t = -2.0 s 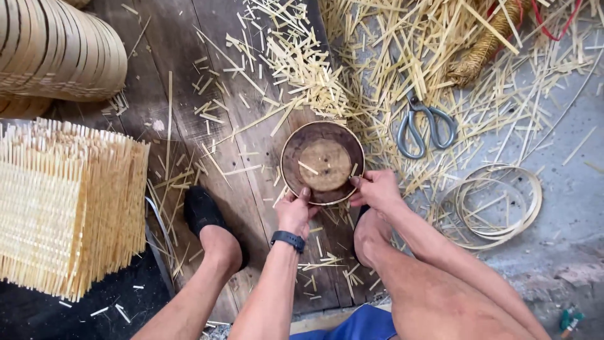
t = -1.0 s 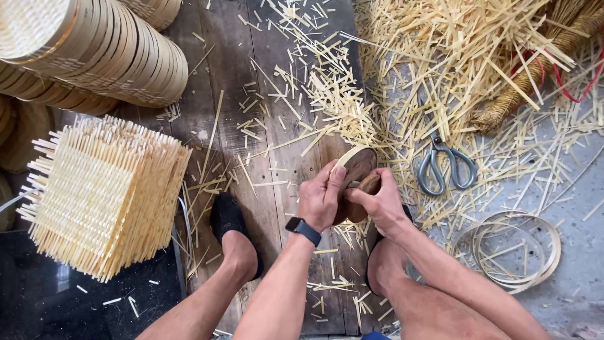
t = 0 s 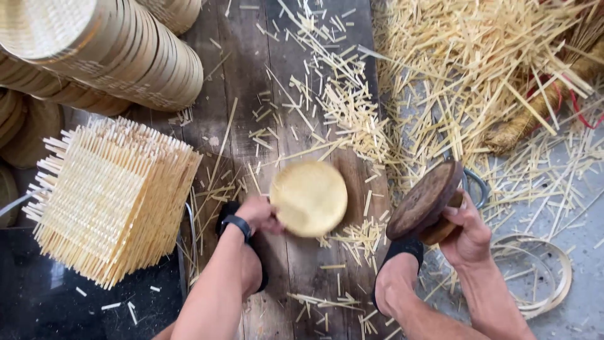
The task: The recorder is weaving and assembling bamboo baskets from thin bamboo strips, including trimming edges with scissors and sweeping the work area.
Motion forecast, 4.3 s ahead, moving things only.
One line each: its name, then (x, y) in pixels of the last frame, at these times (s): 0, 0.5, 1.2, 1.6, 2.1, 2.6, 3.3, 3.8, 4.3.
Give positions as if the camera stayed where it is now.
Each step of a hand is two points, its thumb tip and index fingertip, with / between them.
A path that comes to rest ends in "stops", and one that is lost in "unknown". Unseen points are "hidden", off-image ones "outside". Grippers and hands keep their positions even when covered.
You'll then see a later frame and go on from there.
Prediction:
round dark wooden mold: (428, 202) (364, 194) (330, 177) (330, 177) hidden hidden hidden hidden hidden
woven bamboo mat: (92, 196) (92, 196) (77, 176) (16, 146) (332, 183) (337, 176) (339, 184) stops
thin bamboo hoop: (526, 275) (526, 275) (526, 275) (526, 275) (526, 275) (526, 275) (532, 265) (475, 225) (349, 268)
left hand: (279, 209)/(282, 206) (336, 191)/(347, 193) (237, 202)/(236, 182) (248, 216)/(255, 195) (328, 236)/(331, 213) (296, 188)/(292, 181) (257, 170)/(229, 159) (382, 153)/(392, 150) (331, 145)/(331, 169)
right hand: (449, 210)/(436, 193) (395, 188)/(373, 185) (387, 186)/(381, 190) (396, 180)/(387, 182) (370, 188)/(374, 180) (377, 183)/(384, 176) (553, 263)/(564, 258) (527, 157)/(534, 155) (407, 128)/(446, 160)

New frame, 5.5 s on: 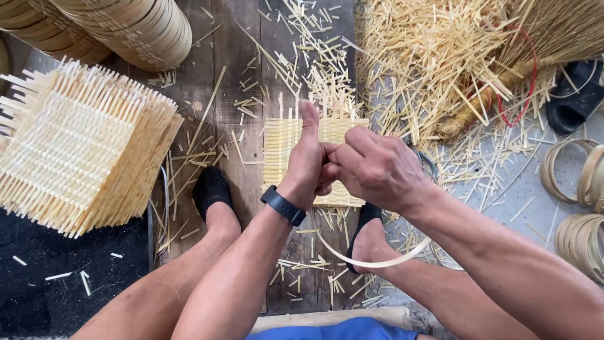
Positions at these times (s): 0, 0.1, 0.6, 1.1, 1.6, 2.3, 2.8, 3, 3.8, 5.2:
woven bamboo mat: (311, 161) (311, 161) (311, 161) (311, 161) (311, 161) (311, 161) (311, 161) (311, 161) (320, 154) (360, 127)
thin bamboo hoop: (373, 212) (375, 217) (338, 157) (317, 134) (308, 162) (306, 163) (305, 160) (303, 161) (317, 162) (349, 139)
left hand: (300, 106)/(327, 164) (295, 109)/(321, 163) (286, 112)/(289, 125) (256, 114)/(266, 115) (265, 164)/(261, 159) (263, 162)/(258, 159) (265, 163)/(260, 159) (263, 164)/(257, 160) (304, 125)/(303, 123) (316, 153)/(326, 144)
right hand: (336, 165)/(343, 163) (331, 162)/(339, 159) (391, 113)/(377, 129) (359, 136)/(360, 131) (337, 157)/(342, 148) (336, 157)/(341, 154) (337, 153)/(342, 150) (335, 154)/(340, 151) (306, 200)/(308, 206) (459, 173)/(458, 177)

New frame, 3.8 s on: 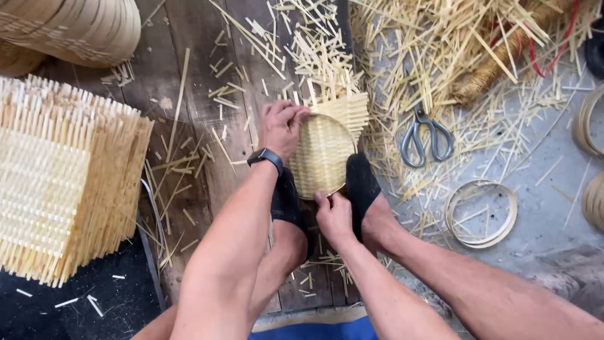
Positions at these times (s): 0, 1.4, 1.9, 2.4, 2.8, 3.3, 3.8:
round dark wooden mold: hidden (335, 129) (329, 154) (323, 140) (325, 150) stops
woven bamboo mat: (323, 151) (378, 136) (371, 146) (356, 126) (353, 137) (359, 133) (362, 136)
thin bamboo hoop: (322, 156) (337, 129) (328, 154) (323, 140) (325, 150) stops
large metal scissors: (424, 129) (424, 129) (413, 139) (405, 179) (386, 155) (391, 148) (388, 144)
left hand: (305, 110)/(303, 107) (320, 146)/(329, 136) (325, 190)/(344, 133) (344, 160)/(310, 108) (344, 171)/(316, 122) (348, 159)/(306, 119) (350, 164)/(312, 121)
right hand: (317, 191)/(320, 196) (496, 149)/(494, 151) (410, 161)/(426, 146) (396, 197)/(410, 179) (398, 165)/(407, 159) (404, 154)/(412, 150) (401, 147)/(407, 145)

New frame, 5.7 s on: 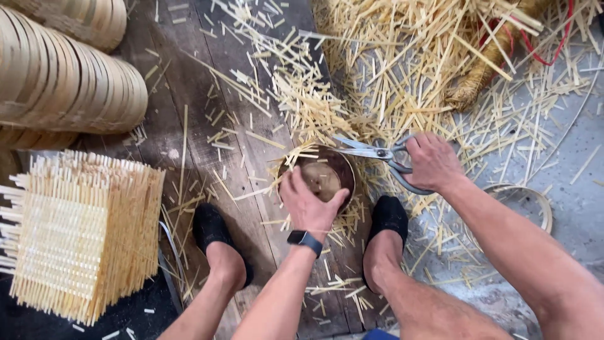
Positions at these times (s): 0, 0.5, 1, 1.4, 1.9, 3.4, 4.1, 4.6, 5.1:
round dark wooden mold: (318, 179) (316, 180) (318, 180) (318, 184) (319, 183) (333, 191) (335, 179) (347, 188) (351, 197)
woven bamboo mat: (317, 179) hidden hidden hidden hidden hidden hidden (334, 183) (312, 192)
thin bamboo hoop: (318, 179) (316, 180) (318, 180) (317, 184) (319, 182) (335, 191) (336, 179) (338, 182) (313, 192)
large metal scissors: (388, 157) (380, 158) (372, 155) (376, 159) (377, 163) (427, 129) stops
left hand: (342, 192)/(294, 166) (340, 194)/(304, 162) (337, 201)/(320, 159) (333, 206)/(328, 164) (333, 208)/(331, 166) (297, 182)/(291, 181) (317, 206)/(320, 203) (326, 217)/(324, 195) (285, 172)/(298, 182)
right hand: (396, 168)/(411, 150) (392, 160)/(406, 155) (378, 167)/(396, 146) (386, 173)/(402, 154) (392, 171)/(406, 160) (369, 196)/(368, 194) (363, 197)/(362, 201) (354, 204)/(370, 168) (365, 213)/(362, 182)

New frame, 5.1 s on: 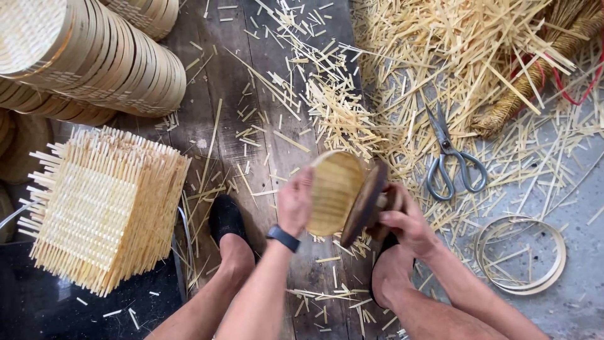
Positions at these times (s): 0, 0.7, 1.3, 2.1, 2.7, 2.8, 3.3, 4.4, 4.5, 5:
round dark wooden mold: (368, 203) (434, 207) (346, 191) (328, 176) hidden hidden hidden hidden hidden hidden
woven bamboo mat: (333, 193) outside outside stops
thin bamboo hoop: (333, 193) outside outside stops
woven bamboo mat: (85, 212) (85, 212) (85, 212) (67, 188) (307, 180) (318, 173) (319, 169) (322, 193) (321, 194) (312, 192)
thin bamboo hoop: (520, 254) (520, 254) (520, 254) (520, 254) (520, 254) (520, 254) (520, 254) (581, 192) (565, 176) (433, 142)
left hand: (308, 171)/(316, 183) (233, 27)/(249, 42) (318, 189)/(309, 176) (150, 211)/(127, 180) (316, 225)/(329, 204) (315, 201)/(299, 173) (290, 177)/(286, 173) (331, 212)/(333, 215) (332, 214)/(335, 218) (324, 211)/(331, 222)
right hand: (382, 220)/(380, 191) (449, 223)/(453, 191) (378, 177)/(364, 174) (364, 185)/(361, 197) (368, 172)/(365, 166) (362, 178)/(366, 166) (368, 174)/(371, 163) (557, 216)/(562, 220) (573, 206)/(567, 206) (515, 147)/(507, 156)

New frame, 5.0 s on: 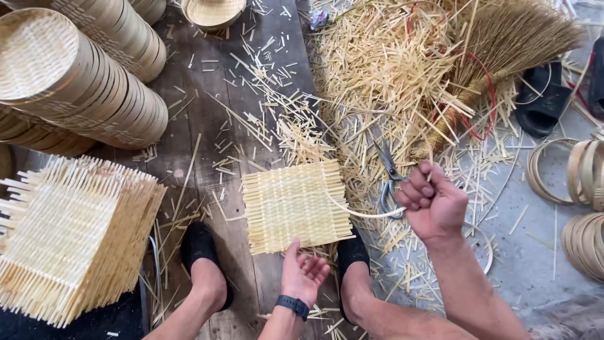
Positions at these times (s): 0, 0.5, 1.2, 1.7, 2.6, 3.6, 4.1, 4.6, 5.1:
woven bamboo mat: (296, 206) (296, 206) (296, 206) (296, 206) (296, 206) (296, 206) (296, 206) (296, 206) (285, 189)
thin bamboo hoop: (379, 165) (335, 198) (366, 253) (306, 180) (293, 176) (300, 194) (300, 195) (300, 197) (302, 199)
left hand: (295, 241)/(302, 252) (305, 174)/(314, 170) (304, 159)/(315, 201) (254, 170)/(274, 173) (242, 167)/(254, 177) (264, 201)/(260, 197) (268, 204)/(262, 199) (266, 203)/(260, 199) (296, 172)/(295, 161)
right hand: (433, 167)/(429, 173) (377, 176)/(392, 149) (336, 195)/(321, 187) (340, 215)/(337, 201) (342, 164)/(341, 158) (332, 185)/(335, 180) (334, 186)/(337, 182) (335, 187)/(339, 183) (305, 234)/(305, 252)

